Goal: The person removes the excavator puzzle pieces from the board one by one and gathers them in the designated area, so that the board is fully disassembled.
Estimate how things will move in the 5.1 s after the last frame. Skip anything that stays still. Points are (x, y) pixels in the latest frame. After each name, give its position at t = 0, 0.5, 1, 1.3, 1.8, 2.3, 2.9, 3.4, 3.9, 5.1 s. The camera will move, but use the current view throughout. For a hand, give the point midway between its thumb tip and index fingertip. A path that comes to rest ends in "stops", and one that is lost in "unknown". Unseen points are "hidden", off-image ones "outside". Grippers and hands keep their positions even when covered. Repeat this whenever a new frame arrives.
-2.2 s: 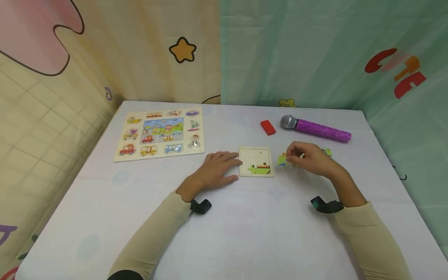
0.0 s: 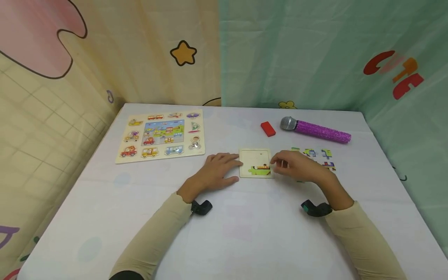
green jigsaw piece with dark tab: (255, 170) (255, 170) (255, 170) (255, 170) (254, 171) (275, 155) (315, 179) stops
right hand: (272, 169) (259, 172) (259, 172) (259, 172) (259, 171) (280, 156) (321, 179) (321, 180) (316, 167) (264, 171)

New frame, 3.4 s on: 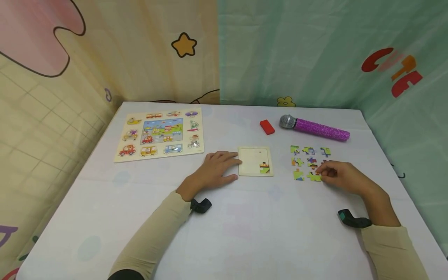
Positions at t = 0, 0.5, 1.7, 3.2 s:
right hand: (320, 178) (315, 165) (264, 169) unknown

